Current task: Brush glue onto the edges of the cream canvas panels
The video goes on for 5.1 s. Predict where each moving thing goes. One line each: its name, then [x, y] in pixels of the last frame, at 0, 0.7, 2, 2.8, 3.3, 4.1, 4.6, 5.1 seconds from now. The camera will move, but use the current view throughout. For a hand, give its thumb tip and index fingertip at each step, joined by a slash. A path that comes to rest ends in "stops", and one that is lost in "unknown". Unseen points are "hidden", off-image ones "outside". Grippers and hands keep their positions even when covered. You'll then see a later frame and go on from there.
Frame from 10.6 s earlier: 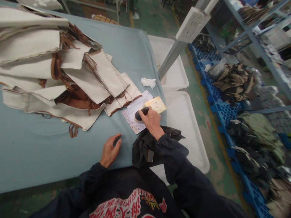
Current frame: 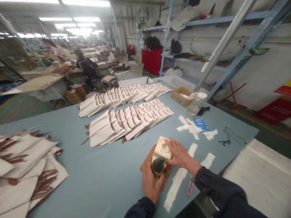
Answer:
cream plastic glue pot: [162, 155] [158, 154] [132, 179] [130, 183] stops
black cone cap: [159, 164] [154, 165] [112, 209] [129, 176] stops
brown cardboard mat: [153, 167] [150, 167] [123, 194] [125, 198] stops
yellow-handled glue brush: hidden hidden hidden [121, 201] [121, 201] [130, 202] [129, 213] [125, 214]
left hand: [161, 172]/[152, 158] [156, 171]/[148, 164] [123, 211]/[117, 195] [125, 210]/[119, 194] [125, 210]/[119, 195] outside/[118, 198] outside/[116, 202] outside/[113, 202]
right hand: [165, 158]/[164, 139] [160, 159]/[160, 139] [113, 209]/[119, 199] [127, 175]/[134, 169] [126, 175]/[134, 169] [122, 207]/[123, 205] [122, 215]/[124, 213] [120, 212]/[118, 210]

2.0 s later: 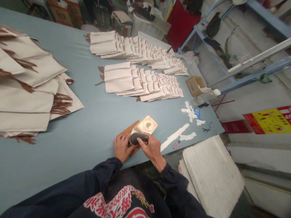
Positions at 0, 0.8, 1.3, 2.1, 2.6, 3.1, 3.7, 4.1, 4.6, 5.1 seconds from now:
black cone cap: [138, 139] [153, 124] stops
yellow-handled glue brush: hidden [139, 138] [139, 138] [146, 140] [146, 145] [142, 145] [147, 147] [146, 149] [147, 148] [145, 153]
left hand: [136, 144]/[131, 134] [136, 144]/[132, 134] [136, 144]/[132, 135] [132, 149]/[130, 137] stops
right hand: [140, 139]/[142, 135] [152, 122]/[156, 121] [151, 123]/[156, 121] [144, 140]/[141, 140] [144, 143]/[142, 144] [140, 142]/[137, 141] [145, 148]/[143, 146] [143, 148]/[142, 147] [146, 146]/[143, 146] [144, 155]/[140, 154]

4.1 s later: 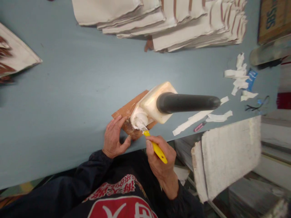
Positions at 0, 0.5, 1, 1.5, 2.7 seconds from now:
yellow-handled glue brush: [153, 143] [156, 146] [151, 148] [150, 146] [164, 142]
right hand: [149, 143]/[146, 141] [153, 144]/[149, 142] [150, 153]/[142, 149] [152, 151]/[143, 151] [168, 143]/[162, 140]

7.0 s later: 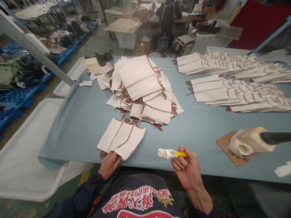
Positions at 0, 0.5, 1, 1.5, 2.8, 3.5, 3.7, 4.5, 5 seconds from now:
yellow-handled glue brush: [176, 154] [166, 173] [171, 189] [166, 168] [136, 187] [132, 186] [125, 188] [133, 168] [138, 153]
cream canvas panel with brown lining: [121, 139] [119, 140] [121, 142] [113, 150] [109, 152] [111, 150] [110, 149] [112, 144] [110, 147]
left hand: [120, 158]/[121, 158] [130, 137]/[132, 133] [137, 133]/[138, 128] [128, 139]/[124, 138] [101, 166]/[112, 171] [101, 160]/[105, 169] [101, 160]/[106, 169] [104, 155]/[109, 163] [101, 146]/[104, 145]
right hand: [183, 147]/[180, 151] [174, 170]/[171, 173] [181, 189]/[175, 189] [174, 166]/[171, 168] [141, 176]/[132, 181] [134, 175]/[127, 183] [134, 176]/[125, 185] [140, 154]/[134, 164] [146, 143]/[139, 153]

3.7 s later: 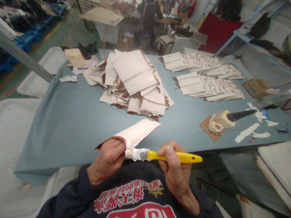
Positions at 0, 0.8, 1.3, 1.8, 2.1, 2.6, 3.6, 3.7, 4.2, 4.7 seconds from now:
yellow-handled glue brush: [164, 156] [160, 144] [167, 129] [170, 132] [166, 133] [146, 141] [140, 116] [136, 115] [148, 113] [159, 147]
cream canvas panel with brown lining: [129, 136] [129, 132] [133, 132] [138, 144] [134, 145] [126, 142] [123, 142] [124, 143] [130, 134] [125, 143]
left hand: [123, 147]/[128, 155] [124, 143]/[129, 150] [126, 132]/[126, 132] [130, 140]/[124, 143] [128, 138]/[122, 140] [125, 135]/[120, 135] [122, 142]/[124, 133] [122, 141]/[125, 132] [119, 147]/[120, 152] [122, 155]/[122, 162]
right hand: [171, 144]/[161, 156] [166, 132]/[159, 142] [174, 119]/[166, 130] [170, 129]/[159, 134] [163, 134]/[153, 137] [148, 141]/[140, 142] [138, 118]/[134, 115] [134, 115]/[130, 113] [146, 109]/[143, 111] [163, 140]/[154, 151]

